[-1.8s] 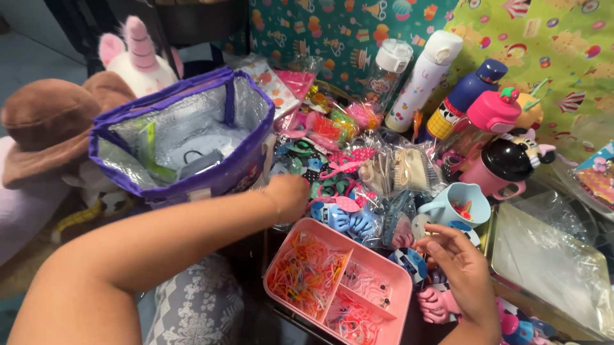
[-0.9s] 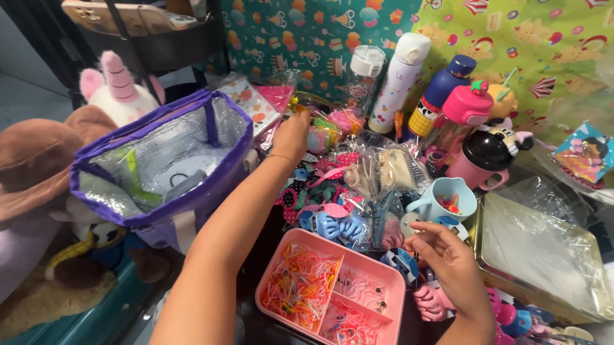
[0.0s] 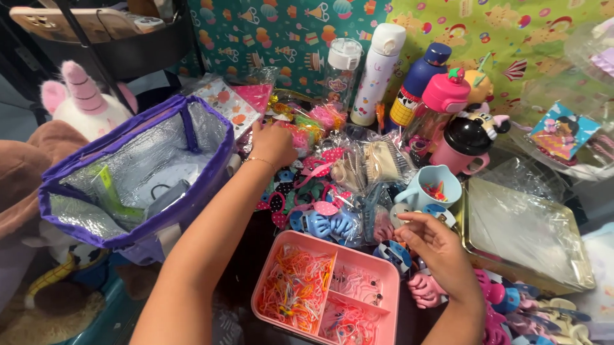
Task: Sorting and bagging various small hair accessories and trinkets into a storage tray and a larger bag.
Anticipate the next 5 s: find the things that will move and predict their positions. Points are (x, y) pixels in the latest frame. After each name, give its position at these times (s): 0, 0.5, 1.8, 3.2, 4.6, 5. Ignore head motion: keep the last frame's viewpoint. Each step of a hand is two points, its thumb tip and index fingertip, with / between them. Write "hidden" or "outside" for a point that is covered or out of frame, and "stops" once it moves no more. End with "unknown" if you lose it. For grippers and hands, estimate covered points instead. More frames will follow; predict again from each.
beige striped pouch in clear plastic wrap: (348, 171) (354, 177) (324, 163) (331, 210) (329, 217) (318, 223)
left hand: (288, 147)/(285, 155) (360, 171)/(348, 154) (298, 168)/(297, 168) (303, 215)/(303, 203) (293, 209)/(296, 208) (303, 227)/(308, 216)
right hand: (404, 233)/(398, 219) (407, 233)/(401, 217) (375, 210)/(387, 184) (359, 214)/(361, 198) (356, 226)/(355, 218) (342, 234)/(336, 233)

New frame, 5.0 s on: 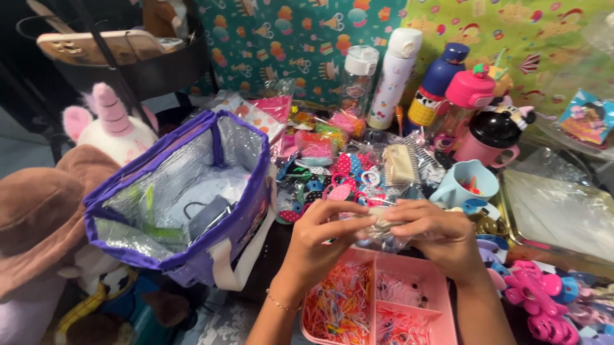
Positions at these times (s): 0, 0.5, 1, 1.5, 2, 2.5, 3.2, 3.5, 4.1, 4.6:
beige striped pouch in clear plastic wrap: (381, 223) (374, 215) (343, 210) (376, 214) (368, 227) (364, 223) (385, 245) (381, 235) (387, 252) (378, 249)
left hand: (362, 230)/(371, 217) (365, 231)/(368, 212) (317, 195)/(327, 193) (410, 274)/(402, 241) (370, 229)/(369, 211) (352, 220)/(306, 171) (351, 223)/(342, 215) (390, 267)/(361, 195) (376, 237)/(375, 227) (359, 223)/(349, 204)
right hand: (401, 234)/(396, 233) (392, 233)/(390, 230) (400, 207)/(409, 178) (393, 253)/(396, 202) (413, 225)/(403, 216) (405, 228)/(403, 219) (431, 220)/(426, 218) (435, 220)/(431, 220) (427, 226)/(413, 213) (427, 223)/(417, 207)

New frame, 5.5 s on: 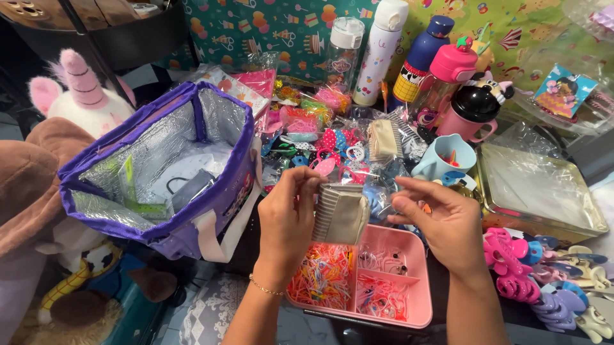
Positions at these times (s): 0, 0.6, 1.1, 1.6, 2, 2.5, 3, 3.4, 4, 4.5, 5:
beige striped pouch in clear plastic wrap: (341, 215) (365, 210) (376, 211) (367, 207) (367, 206) (362, 199) (353, 222) (351, 229) (350, 233) (344, 237) (348, 230)
left hand: (312, 178)/(317, 179) (336, 215)/(318, 217) (328, 226)/(329, 216) (365, 221)/(366, 200) (372, 221)/(365, 203) (366, 219)/(358, 199) (361, 219)/(360, 190) (338, 189)/(351, 182) (332, 189)/(331, 184) (331, 191)/(334, 188) (334, 193)/(330, 186)
right hand: (395, 200)/(398, 181) (433, 203)/(422, 213) (447, 202)/(433, 213) (433, 201)/(440, 165) (369, 217)/(373, 203) (369, 222)/(379, 180) (397, 226)/(380, 186) (398, 203)/(398, 185) (406, 198)/(401, 190) (387, 237)/(378, 200) (404, 200)/(396, 198)

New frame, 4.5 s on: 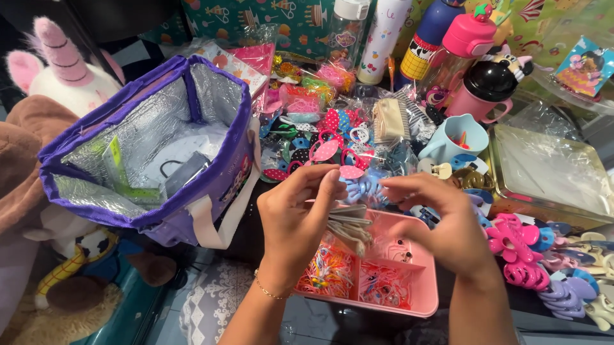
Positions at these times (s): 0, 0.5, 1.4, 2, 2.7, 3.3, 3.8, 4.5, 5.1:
beige striped pouch in clear plastic wrap: (349, 226) (353, 218) (368, 198) (362, 181) (369, 214) (367, 224) (362, 230) (357, 230) (354, 243)
left hand: (336, 176)/(339, 173) (340, 179)/(335, 170) (340, 179)/(343, 176) (352, 190)/(337, 174) (344, 207)/(341, 204) (366, 245)/(350, 213) (347, 218)/(343, 226) (341, 243)/(344, 207) (348, 240)/(351, 218)
right hand: (396, 226)/(386, 186) (414, 186)/(406, 183) (416, 174)/(411, 176) (425, 186)/(405, 173) (398, 190)/(398, 184) (392, 203)/(392, 201) (370, 227)/(374, 209) (376, 204)/(366, 201) (375, 226)/(370, 215)

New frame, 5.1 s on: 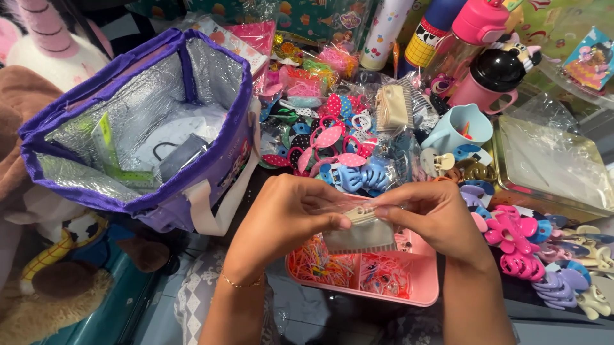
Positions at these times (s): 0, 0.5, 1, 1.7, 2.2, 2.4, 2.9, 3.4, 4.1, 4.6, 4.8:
beige striped pouch in clear plastic wrap: (359, 231) (370, 192) (382, 177) (337, 178) (377, 216) (378, 214) (373, 211) (382, 214) (350, 208) (364, 195) (362, 188)
left hand: (355, 227)/(357, 206) (289, 175)/(308, 167) (383, 196)/(384, 164) (355, 191)/(339, 159) (369, 239)/(373, 191) (365, 242)/(378, 186) (371, 242)/(391, 182) (357, 197)/(359, 191) (351, 187)/(359, 160) (357, 178)/(361, 150) (359, 175)/(353, 144)
right hand: (380, 214)/(374, 203) (410, 184)/(410, 186) (428, 199)/(435, 200) (381, 253)/(373, 224) (399, 211)/(387, 186) (396, 201)/(392, 183) (395, 196)/(394, 184) (407, 200)/(406, 199) (374, 235)/(355, 184) (377, 223)/(429, 143) (386, 201)/(419, 154)

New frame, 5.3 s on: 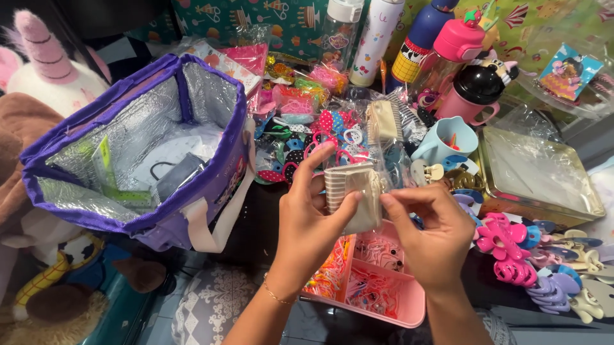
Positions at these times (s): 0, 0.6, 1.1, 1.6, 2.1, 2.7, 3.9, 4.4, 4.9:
beige striped pouch in clear plastic wrap: (353, 196) (358, 198) (341, 182) (305, 154) hidden hidden hidden hidden hidden
cream striped pouch in clear plastic wrap: (383, 121) (383, 121) (383, 121) (383, 121) (360, 70) (258, 178) hidden hidden (295, 148)
left hand: (358, 196)/(335, 148) (366, 197)/(345, 154) (323, 195)/(323, 169) (302, 173)/(292, 150) (296, 158)/(278, 133) (278, 167)/(249, 141) unknown
right hand: (388, 196)/(396, 197) (390, 204)/(386, 173) (384, 195)/(378, 181) (348, 196)/(362, 141) (369, 88)/(370, 74) (301, 161)/(286, 131) (276, 147)/(284, 142) (281, 111)/(283, 104) (376, 87)/(394, 76)

